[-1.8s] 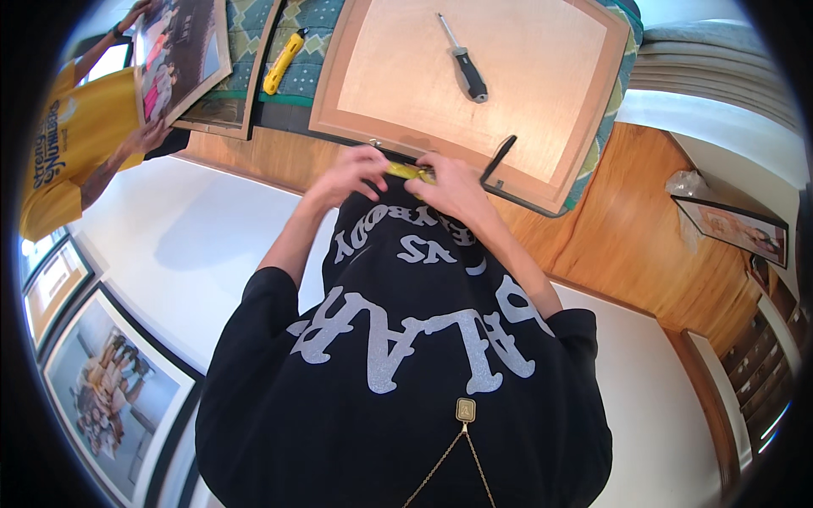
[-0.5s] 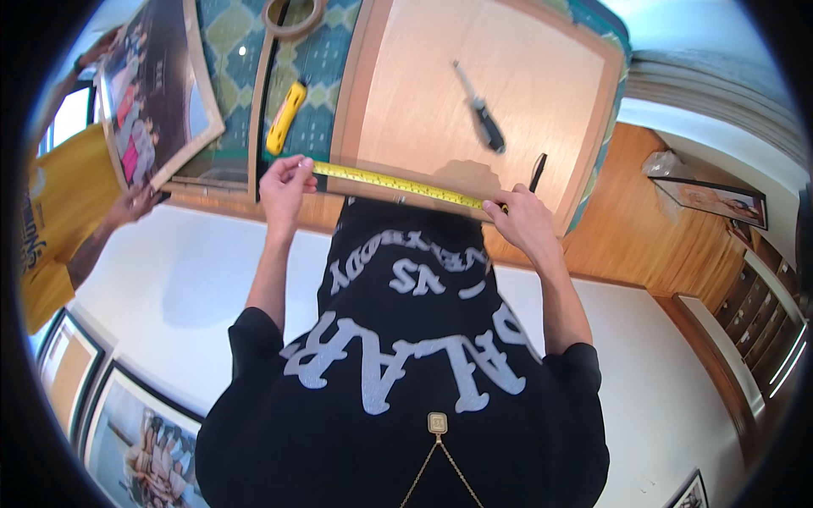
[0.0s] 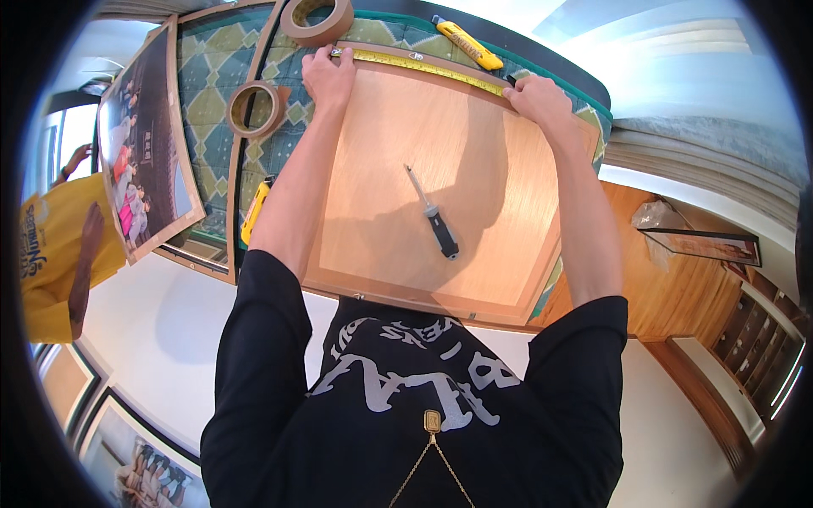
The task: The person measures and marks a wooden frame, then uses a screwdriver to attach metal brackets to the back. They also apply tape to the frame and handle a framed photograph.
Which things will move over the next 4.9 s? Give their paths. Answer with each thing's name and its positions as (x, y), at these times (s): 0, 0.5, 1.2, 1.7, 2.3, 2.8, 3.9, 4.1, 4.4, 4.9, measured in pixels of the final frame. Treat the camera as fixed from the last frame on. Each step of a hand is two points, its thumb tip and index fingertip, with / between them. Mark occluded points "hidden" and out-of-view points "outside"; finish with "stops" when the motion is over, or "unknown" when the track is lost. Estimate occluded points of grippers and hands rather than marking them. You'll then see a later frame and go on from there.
yellow and black tape measure: (518, 91) (512, 108) (266, 198) (272, 177) stops
black marker pen: (511, 80) (504, 75) (298, 227) (281, 203) stops
black and grey screwdriver: (434, 218) (434, 218) (429, 196) (429, 189) stops
brown tape roll: (257, 110) (257, 110) (257, 110) (265, 95) (453, 369) (498, 301) (504, 269) (504, 269) (504, 269) (494, 256)
yellow utility knife: (469, 44) (469, 44) (469, 44) (469, 44) (469, 44) (469, 44) (469, 44) (456, 40) (475, 10) (542, 202)
left hand: (350, 48)/(330, 46) (341, 56)/(332, 53) (286, 187)/(275, 177) (288, 125)/(275, 116) (434, 338)/(429, 331) (500, 212)/(496, 206) (454, 275)/(448, 256) (406, 280)/(387, 271) (437, 267)/(418, 257) (492, 213)/(469, 212)
right hand: (508, 92)/(517, 95) (485, 106)/(499, 94) (427, 216)/(437, 194) (397, 199)/(418, 177) (443, 382)/(442, 363) (486, 315)/(486, 297) (404, 175)/(413, 164) (452, 64)/(462, 48) (480, 28)/(478, 18) (543, 210)/(551, 198)

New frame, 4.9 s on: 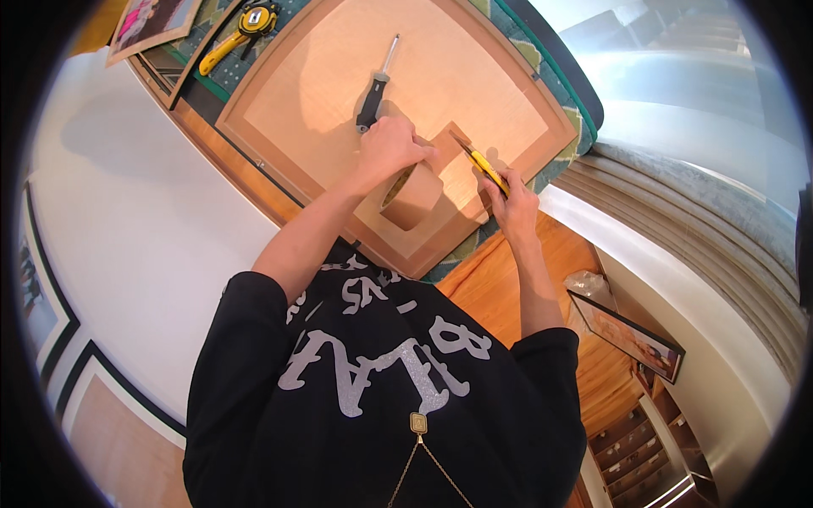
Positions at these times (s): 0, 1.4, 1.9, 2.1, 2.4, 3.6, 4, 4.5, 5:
brown tape roll: (410, 196) (394, 189) (415, 48) (415, 49) (415, 49) (415, 49) hidden hidden hidden
yellow utility knife: (486, 169) (511, 145) (446, 182) (431, 176) (428, 171) (476, 175) (466, 188) stops
small piece of brown tape: hidden (452, 131) (452, 131) (452, 134) (451, 133) (394, 198) (359, 241) (363, 236) (365, 236)
left hand: (431, 155)/(409, 145) (402, 198)/(398, 144) (456, 81)/(480, 63) (449, 127)/(458, 121) (450, 127)/(451, 123) (392, 189)/(390, 183) (356, 240)/(360, 233) (354, 230)/(356, 224) (359, 230)/(363, 226)
right hand: (484, 179)/(498, 173) (496, 152)/(505, 148) (433, 189)/(444, 189) (418, 182)/(440, 177) (415, 176)/(445, 170) (449, 187)/(482, 180) (361, 244)/(363, 239) (361, 247)/(370, 242) (362, 244)/(372, 239)

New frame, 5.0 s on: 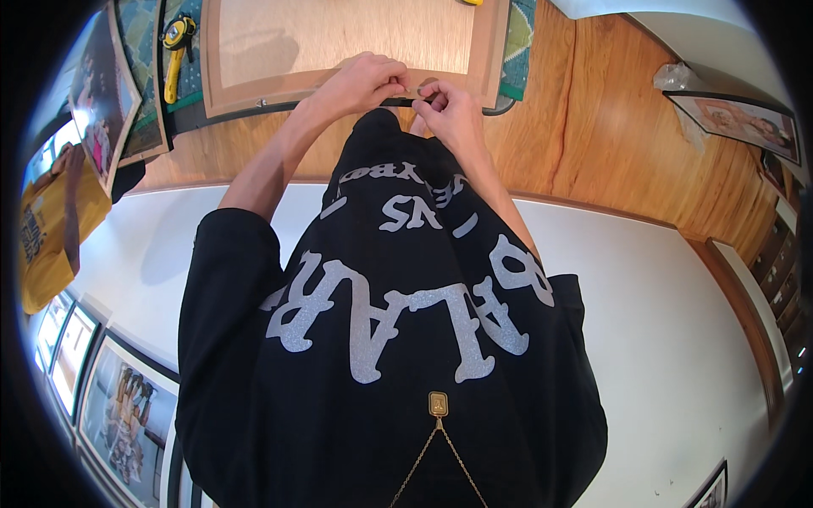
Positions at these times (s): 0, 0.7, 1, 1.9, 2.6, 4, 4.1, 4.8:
left hand: (401, 90)/(402, 85) (400, 93)/(401, 87) (397, 94)/(400, 87) (400, 90)/(400, 84) (400, 94)/(397, 90) (401, 96)/(394, 81) (401, 100)/(396, 84) outside
right hand: (417, 104)/(425, 96) (416, 103)/(425, 95) (416, 104)/(424, 96) (406, 100)/(423, 99) (410, 102)/(426, 99) (416, 108)/(429, 105) (416, 107)/(429, 105) outside

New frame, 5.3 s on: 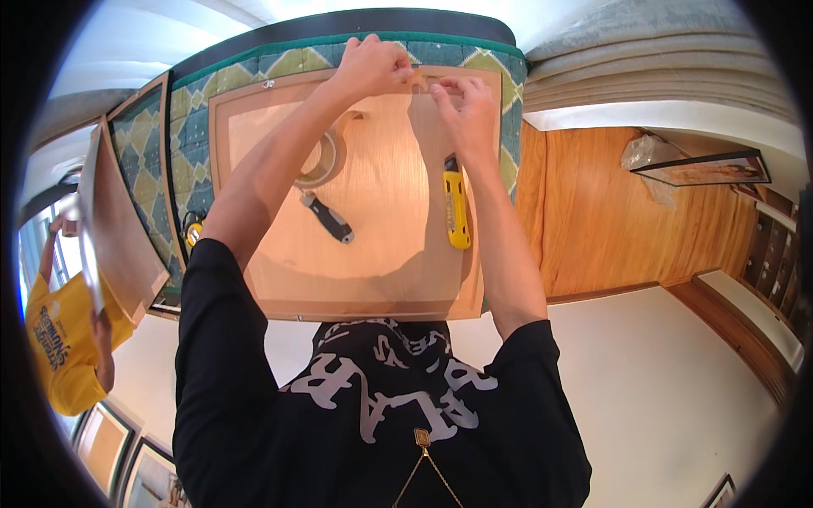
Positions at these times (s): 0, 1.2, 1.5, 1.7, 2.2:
left hand: (408, 73)/(398, 70) (408, 76)/(394, 80) (406, 75)/(393, 79) (402, 74)/(393, 77) (406, 68)/(377, 64)
right hand: (434, 88)/(444, 83) (424, 74)/(436, 78) stops

